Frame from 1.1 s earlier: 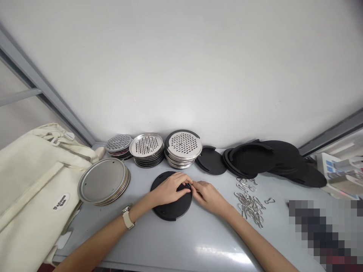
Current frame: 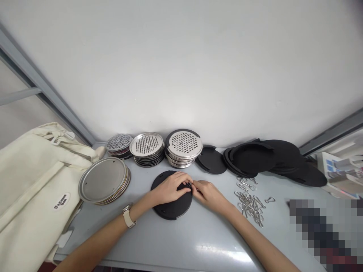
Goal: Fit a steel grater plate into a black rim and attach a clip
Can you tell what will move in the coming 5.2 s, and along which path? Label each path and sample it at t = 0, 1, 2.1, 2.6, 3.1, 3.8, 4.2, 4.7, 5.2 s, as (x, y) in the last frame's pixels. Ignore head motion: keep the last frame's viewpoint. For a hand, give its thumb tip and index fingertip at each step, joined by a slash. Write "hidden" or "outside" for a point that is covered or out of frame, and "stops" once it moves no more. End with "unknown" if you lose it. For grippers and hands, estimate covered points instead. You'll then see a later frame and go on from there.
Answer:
right hand: (192, 187)/(193, 192) (192, 186)/(193, 192) (193, 187)/(194, 192) (193, 188)/(195, 193) (193, 188)/(197, 195) (193, 190)/(199, 197) (196, 187)/(201, 195) (190, 186)/(192, 195) (193, 189)/(198, 199)

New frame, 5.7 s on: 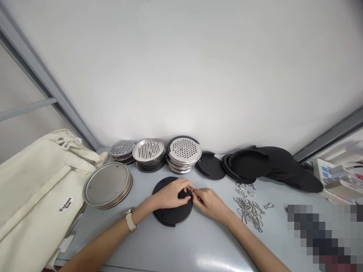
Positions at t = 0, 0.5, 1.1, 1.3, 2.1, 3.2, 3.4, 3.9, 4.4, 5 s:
left hand: (188, 198)/(194, 192) (188, 198)/(195, 190) (189, 197)/(195, 191) (189, 197)/(195, 192) (188, 198)/(193, 189) (189, 197)/(194, 189) (188, 198)/(194, 183) (190, 198)/(196, 192) (191, 197)/(193, 195) (191, 198)/(194, 198)
right hand: (194, 195)/(196, 202) (194, 195)/(194, 199) (194, 195)/(195, 201) (194, 195)/(196, 200) (194, 196)/(197, 202) (194, 197)/(196, 202) (194, 196)/(194, 200) (195, 196)/(198, 202) (194, 195)/(196, 201) (130, 236)/(135, 227)

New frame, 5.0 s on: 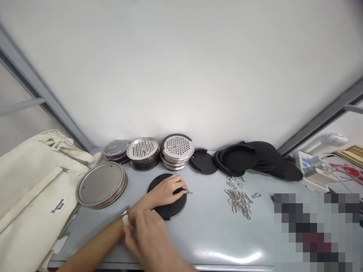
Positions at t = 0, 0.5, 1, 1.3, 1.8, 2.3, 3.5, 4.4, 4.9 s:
right hand: (126, 231)/(131, 223) (128, 220)/(128, 214) (129, 217)/(126, 214) (131, 216)/(129, 214) (141, 216)/(142, 207) (188, 185)/(190, 190) (187, 187)/(185, 194) (187, 190)/(186, 195) (188, 190)/(187, 195)

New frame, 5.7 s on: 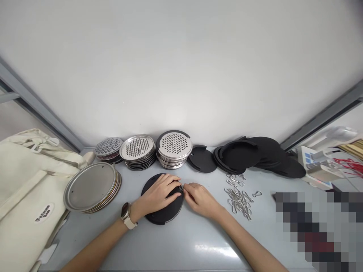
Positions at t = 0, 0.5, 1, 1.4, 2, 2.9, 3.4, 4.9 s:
small metal clip: (182, 188) (182, 188) (182, 189) (184, 195) (187, 201) stops
left hand: (179, 193)/(183, 186) (179, 194)/(184, 187) (178, 195)/(183, 189) (181, 199)/(183, 194) (183, 206)/(186, 199) (182, 206)/(184, 200) (183, 207)/(183, 200) (183, 208)/(188, 202)
right hand: (185, 191)/(187, 197) (185, 191)/(186, 198) (185, 192)/(188, 197) (187, 196)/(191, 203) (189, 202)/(192, 211) (187, 200)/(192, 209) (191, 205)/(195, 212) (189, 206)/(193, 212)

